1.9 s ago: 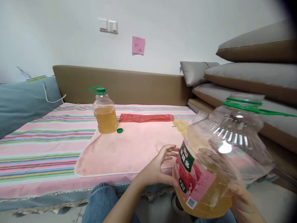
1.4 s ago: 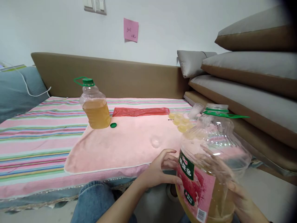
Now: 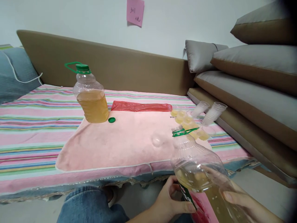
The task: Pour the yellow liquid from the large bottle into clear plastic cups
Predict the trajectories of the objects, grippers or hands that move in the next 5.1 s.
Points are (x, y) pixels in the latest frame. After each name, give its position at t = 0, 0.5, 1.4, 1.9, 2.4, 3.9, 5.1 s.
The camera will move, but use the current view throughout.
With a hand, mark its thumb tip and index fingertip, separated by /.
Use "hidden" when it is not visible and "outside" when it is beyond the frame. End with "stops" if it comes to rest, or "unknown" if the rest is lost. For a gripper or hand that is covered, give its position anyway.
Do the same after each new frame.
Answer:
large uncapped plastic bottle with pink label: (204, 183) (204, 181) (201, 178) (201, 178) (203, 177) (206, 176) (206, 176)
left hand: (197, 213)/(187, 179) (199, 210)/(188, 180) (198, 208)/(189, 178) (199, 210)/(191, 179) (200, 208)/(194, 180) (198, 207)/(195, 177) (197, 205)/(195, 179)
right hand: (222, 191)/(198, 167) (222, 186)/(200, 170) (215, 177)/(201, 172) (217, 178)/(201, 169) (217, 174)/(201, 167) (216, 173)/(203, 166) (214, 171)/(204, 166)

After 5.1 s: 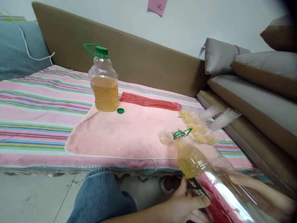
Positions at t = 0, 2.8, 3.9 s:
large uncapped plastic bottle with pink label: (216, 178) (162, 117) (101, 110)
left hand: (210, 206)/(201, 179) (85, 146)/(76, 123) (120, 156)/(121, 148)
right hand: (226, 175)/(212, 169) (158, 143)/(166, 112) (96, 118)/(111, 99)

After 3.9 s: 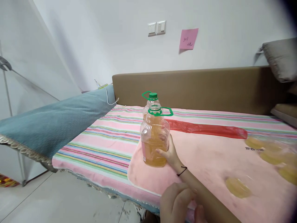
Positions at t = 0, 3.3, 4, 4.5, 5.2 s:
large uncapped plastic bottle with pink label: (155, 139) (153, 133) stops
clear plastic cup: (239, 186) (239, 186) (239, 186) (237, 175) (242, 144)
right hand: (157, 149)/(164, 129) outside (260, 195)/(245, 172) (272, 194)/(258, 176) (274, 186)/(263, 173)

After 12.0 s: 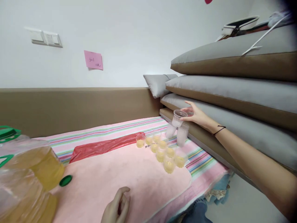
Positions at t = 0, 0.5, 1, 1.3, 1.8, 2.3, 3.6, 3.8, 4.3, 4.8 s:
large uncapped plastic bottle with pink label: (23, 198) (23, 198) (23, 198) (23, 198) (23, 198) (23, 198) (21, 221) (34, 211) (120, 186) outside
clear plastic cup: (178, 118) (136, 179) (130, 196) (130, 198) (129, 201) stops
right hand: (179, 119)/(183, 102) (136, 186)/(136, 151) (129, 209)/(130, 171) (130, 211)/(130, 173) (120, 201)/(120, 193) outside outside/(15, 204) outside/(26, 200) outside/(99, 187) outside/(190, 209)

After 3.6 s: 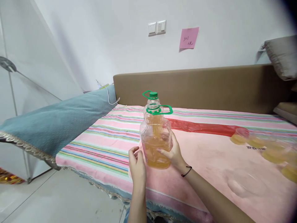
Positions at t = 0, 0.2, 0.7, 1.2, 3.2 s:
large uncapped plastic bottle with pink label: (156, 140) (166, 138) outside hidden outside
left hand: (139, 150)/(138, 148) (142, 147)/(144, 146) (189, 177)/(189, 155) outside outside
right hand: (157, 148)/(163, 129) (168, 152)/(173, 129) outside unknown

